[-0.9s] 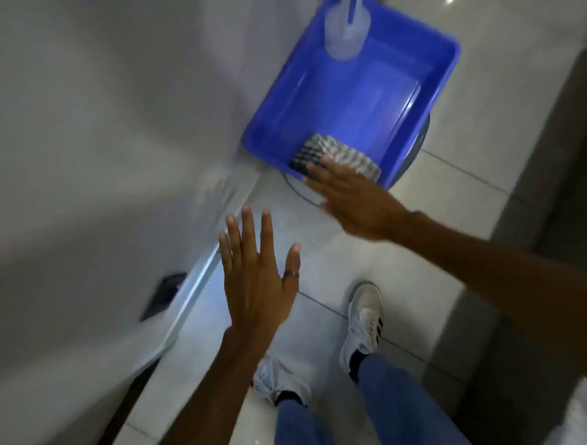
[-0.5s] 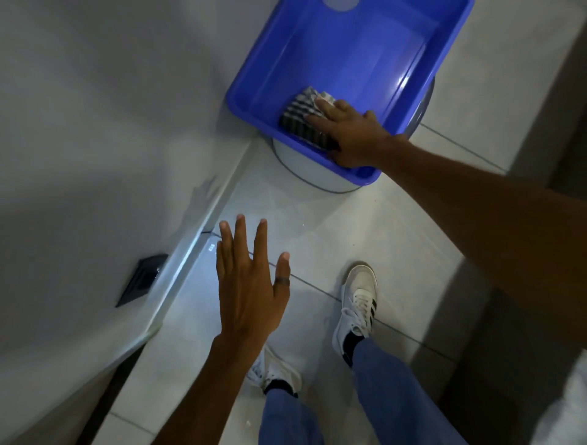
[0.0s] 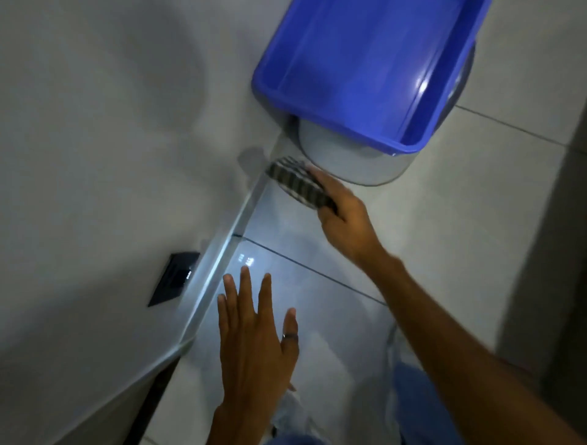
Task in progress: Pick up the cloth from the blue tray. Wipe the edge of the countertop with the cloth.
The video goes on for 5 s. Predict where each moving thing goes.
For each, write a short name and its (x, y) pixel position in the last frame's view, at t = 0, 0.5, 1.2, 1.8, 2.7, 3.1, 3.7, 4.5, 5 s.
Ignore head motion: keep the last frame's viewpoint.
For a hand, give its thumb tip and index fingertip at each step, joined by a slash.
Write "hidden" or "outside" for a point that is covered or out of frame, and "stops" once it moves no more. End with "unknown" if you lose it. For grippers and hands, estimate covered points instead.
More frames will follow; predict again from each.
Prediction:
dark green and white checkered cloth: (301, 184) (283, 183) (252, 232) (287, 154) (288, 155) (258, 213) (278, 171) (257, 209) (245, 243)
left hand: (291, 309)/(264, 274) (243, 214)/(235, 177) (246, 205)/(241, 167) (249, 203)/(243, 167) (247, 199)/(245, 165) (244, 199)/(243, 166) (242, 221)/(238, 187) (229, 252)/(225, 216) (236, 238)/(229, 203)
right hand: (325, 207)/(313, 171) (285, 201)/(289, 181) (221, 250)/(248, 226) (267, 161)/(286, 149) (270, 161)/(285, 150) (234, 224)/(254, 202) (258, 178)/(275, 166) (238, 223)/(255, 207) (220, 256)/(240, 235)

